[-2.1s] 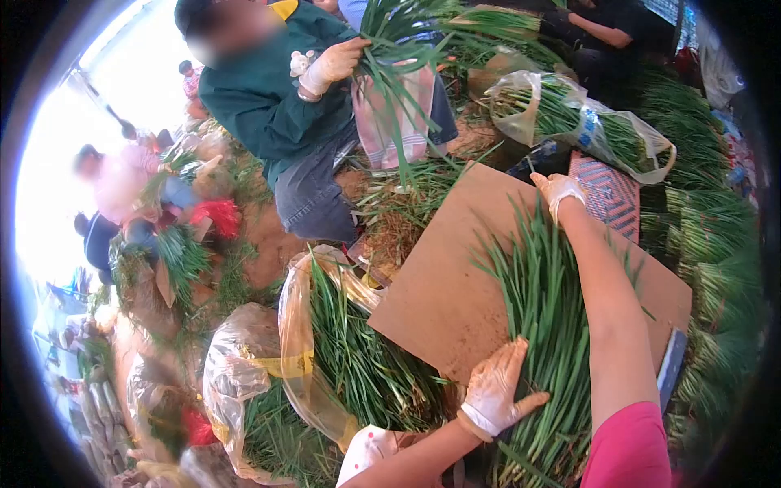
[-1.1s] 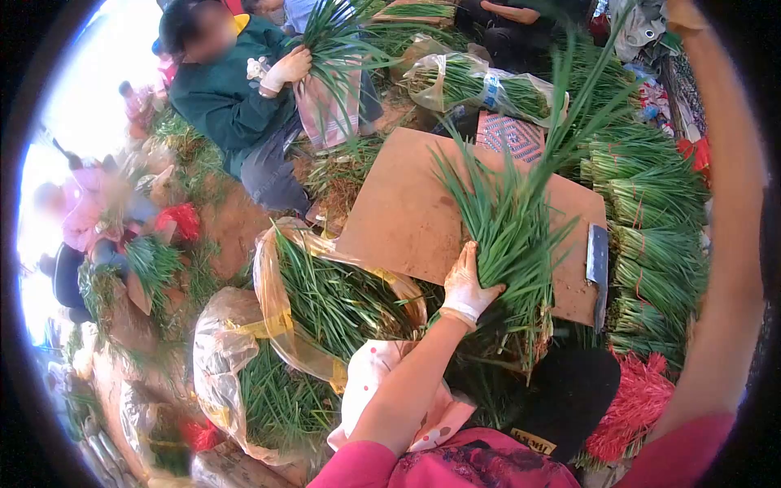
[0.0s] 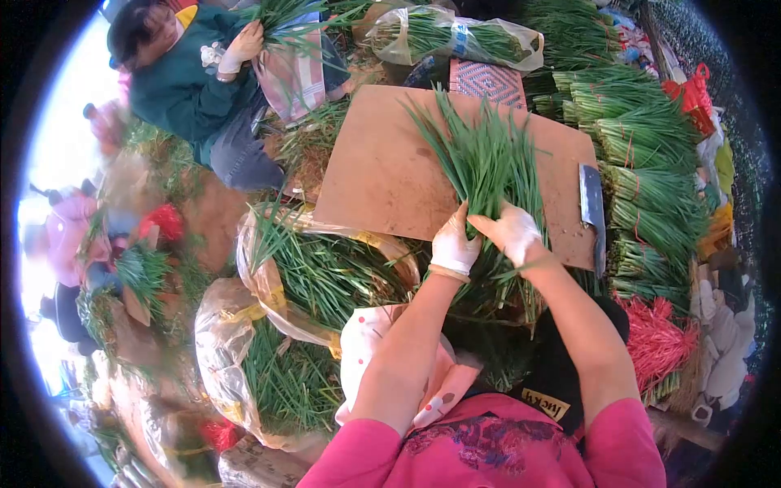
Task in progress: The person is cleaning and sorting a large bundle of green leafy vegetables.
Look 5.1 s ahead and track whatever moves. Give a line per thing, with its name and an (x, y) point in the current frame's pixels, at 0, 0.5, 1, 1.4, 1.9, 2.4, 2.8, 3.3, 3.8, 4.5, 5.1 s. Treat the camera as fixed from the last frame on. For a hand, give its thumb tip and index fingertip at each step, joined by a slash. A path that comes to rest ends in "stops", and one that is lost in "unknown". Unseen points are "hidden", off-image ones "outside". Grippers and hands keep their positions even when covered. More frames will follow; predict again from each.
large bunch of green chives: (492, 201) (471, 179) (460, 188) (479, 179) (480, 187) (483, 198) (484, 196) (488, 195) (516, 193) (607, 132) (653, 166)
left hand: (478, 231)/(461, 198) (419, 116)/(403, 109) (394, 150)/(374, 150) (496, 200)/(487, 195) (439, 186)/(438, 160) (473, 178)/(440, 143) (427, 165)/(396, 158) (480, 137)/(442, 146) (534, 191)/(519, 169) (592, 150)/(585, 135) (405, 247)/(383, 214)
right hand: (471, 220)/(488, 207) (470, 46)/(471, 48) (572, 196)/(567, 202) (502, 279)/(512, 265) (564, 184)/(562, 186) (485, 190)/(491, 182) (559, 160)/(557, 157) (510, 131)/(508, 145) (520, 157)/(510, 140) (591, 162)/(597, 108) (670, 115)/(646, 88)

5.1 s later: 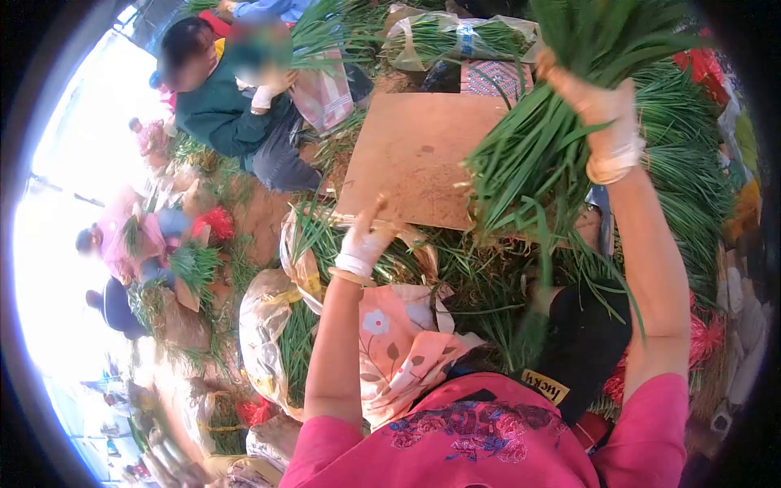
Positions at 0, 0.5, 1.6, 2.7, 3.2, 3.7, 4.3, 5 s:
large bunch of green chives: (564, 116) (544, 149) (307, 377) (343, 360) (340, 359) (342, 341) (342, 335) (349, 332)
left hand: (395, 226)/(380, 201) (452, 258)/(410, 196) (225, 363)/(229, 355) (269, 358)/(279, 341) (258, 339)/(265, 329) (264, 352)/(277, 332) (277, 362)/(283, 342) (284, 361)/(290, 341)
right hand: (552, 58)/(548, 44) (513, 128)/(515, 95) (406, 375)/(385, 344) (457, 337)/(447, 340) (410, 314)/(405, 315) (453, 298)/(439, 303) (506, 291)/(492, 288) (423, 374)/(416, 358)

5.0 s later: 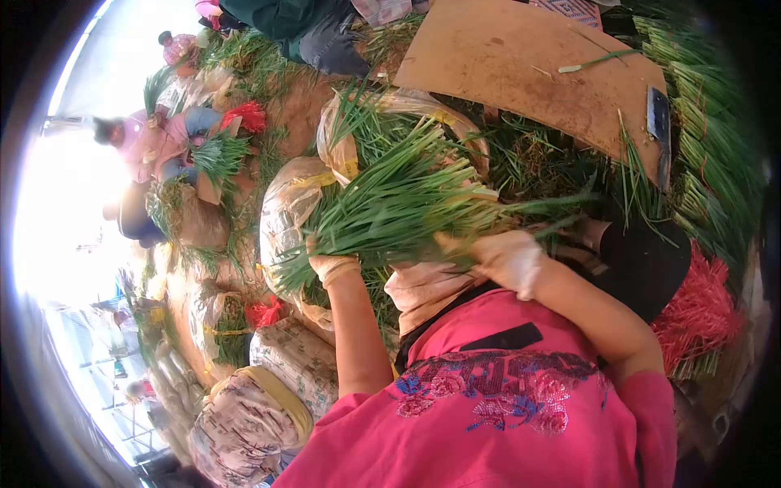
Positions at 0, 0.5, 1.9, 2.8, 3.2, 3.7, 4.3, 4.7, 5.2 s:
large bunch of green chives: (390, 207) (400, 210) (396, 233) (401, 227) (405, 231) (401, 229) (395, 228) (390, 226) (400, 222)
small handful of loose chive stalks: (636, 174) (636, 174) (636, 174) (636, 174) (636, 174) (670, 131) (606, 102) (583, 110) (357, 91)
left hand: (310, 235)/(321, 213) (323, 246)/(334, 226) (307, 231)/(319, 219) (316, 240)/(331, 222) (317, 242)/(329, 227) (316, 239)/(326, 228) (308, 235)/(315, 228) (308, 232)/(314, 225) (311, 198)/(318, 183)
right hand: (479, 256)/(470, 237) (548, 218)/(543, 177) (546, 169)/(536, 177) (566, 234)/(564, 218) (576, 258)/(575, 249) (720, 158)/(719, 169) (643, 146)/(629, 137) (618, 152)/(604, 146) (433, 114)/(420, 113)

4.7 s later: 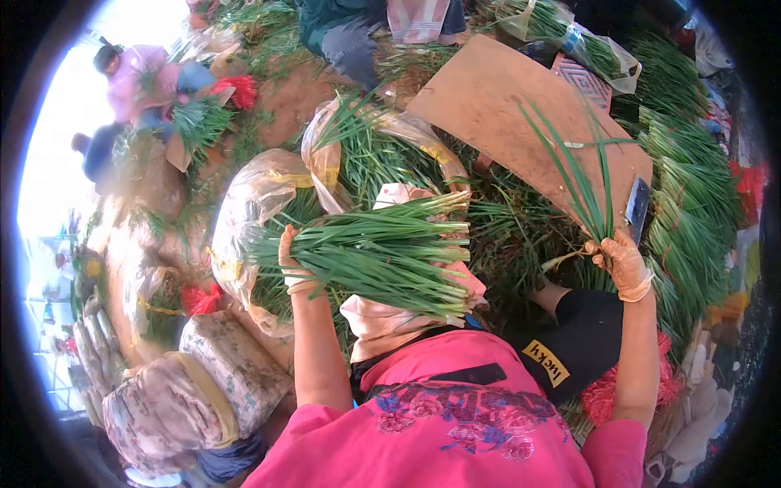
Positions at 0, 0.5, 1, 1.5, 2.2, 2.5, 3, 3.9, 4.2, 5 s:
large bunch of green chives: (369, 250) (387, 252) (365, 249) (373, 244) (377, 246) (389, 247) (385, 240) (380, 239) (397, 238) (387, 237)
small handful of loose chive stalks: (588, 195) (399, 114) (363, 206) hidden hidden hidden hidden hidden hidden hidden
left hand: (284, 235)/(291, 229) (302, 203)/(313, 189) (303, 202)/(305, 192) (298, 204)/(309, 189) (294, 226)/(302, 218) (297, 228)/(309, 221) (308, 250)/(322, 233) (332, 253)/(329, 239) (306, 245)/(320, 228) (306, 249)/(320, 233)
right hand: (605, 237)/(592, 228) (466, 163)/(449, 157) (442, 221)/(444, 212) (407, 221)/(409, 215) (594, 269)/(597, 248) (476, 320)/(480, 285) (545, 283)/(545, 267) (549, 244)/(545, 240) (481, 273)/(478, 260) (517, 273)/(519, 244)

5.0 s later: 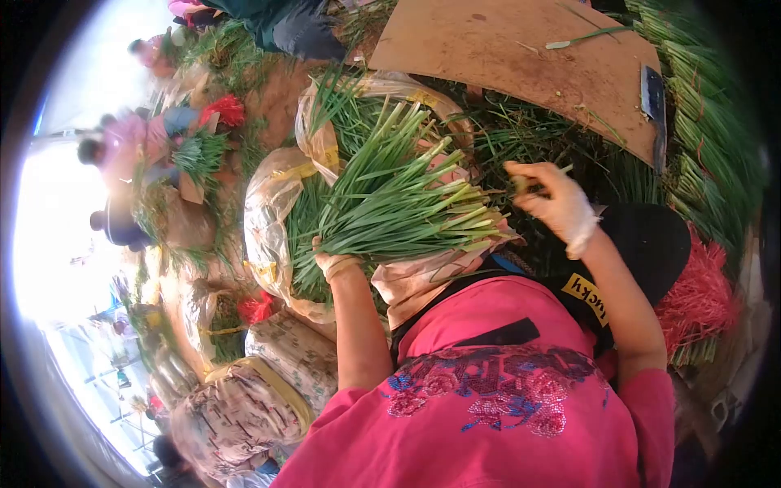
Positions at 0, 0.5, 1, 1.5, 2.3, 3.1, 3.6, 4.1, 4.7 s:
right hand: (521, 202)/(514, 168) (547, 159)/(544, 148) (522, 194)/(523, 191) (484, 229)/(483, 223) (492, 227)/(492, 216) (495, 208)/(501, 205) (457, 210)/(469, 204) (614, 183)/(612, 169) (527, 229)/(529, 223)

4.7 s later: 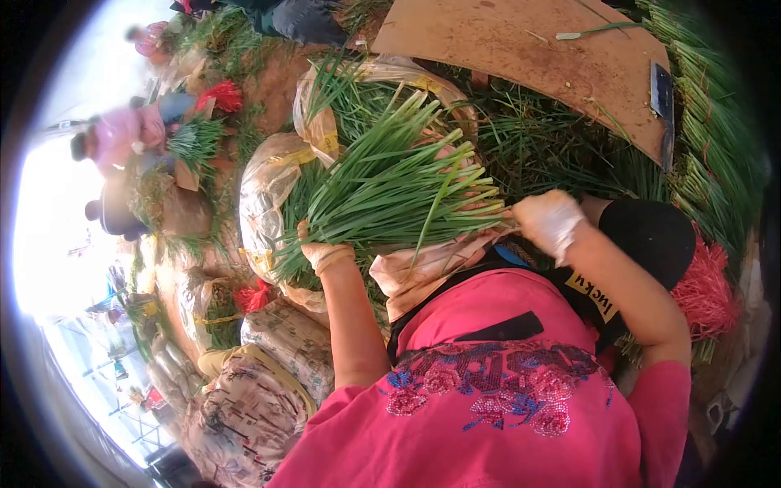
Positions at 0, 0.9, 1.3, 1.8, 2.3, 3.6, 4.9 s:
large bunch of green chives: (390, 185) (395, 192) (382, 193) (388, 187) (392, 188) (390, 197) (396, 211)
left hand: (303, 221)/(314, 203) (301, 217)/(316, 202) (290, 215)/(306, 196) (303, 216)/(313, 198) (310, 221)/(322, 198) (317, 221)/(337, 197) (308, 203)/(342, 179)
right hand: (533, 222)/(536, 216) (569, 161)/(573, 162) (479, 196)/(456, 178) (600, 163)/(589, 166) (437, 237)/(437, 239) (575, 170)/(563, 143) (528, 119)/(506, 115)

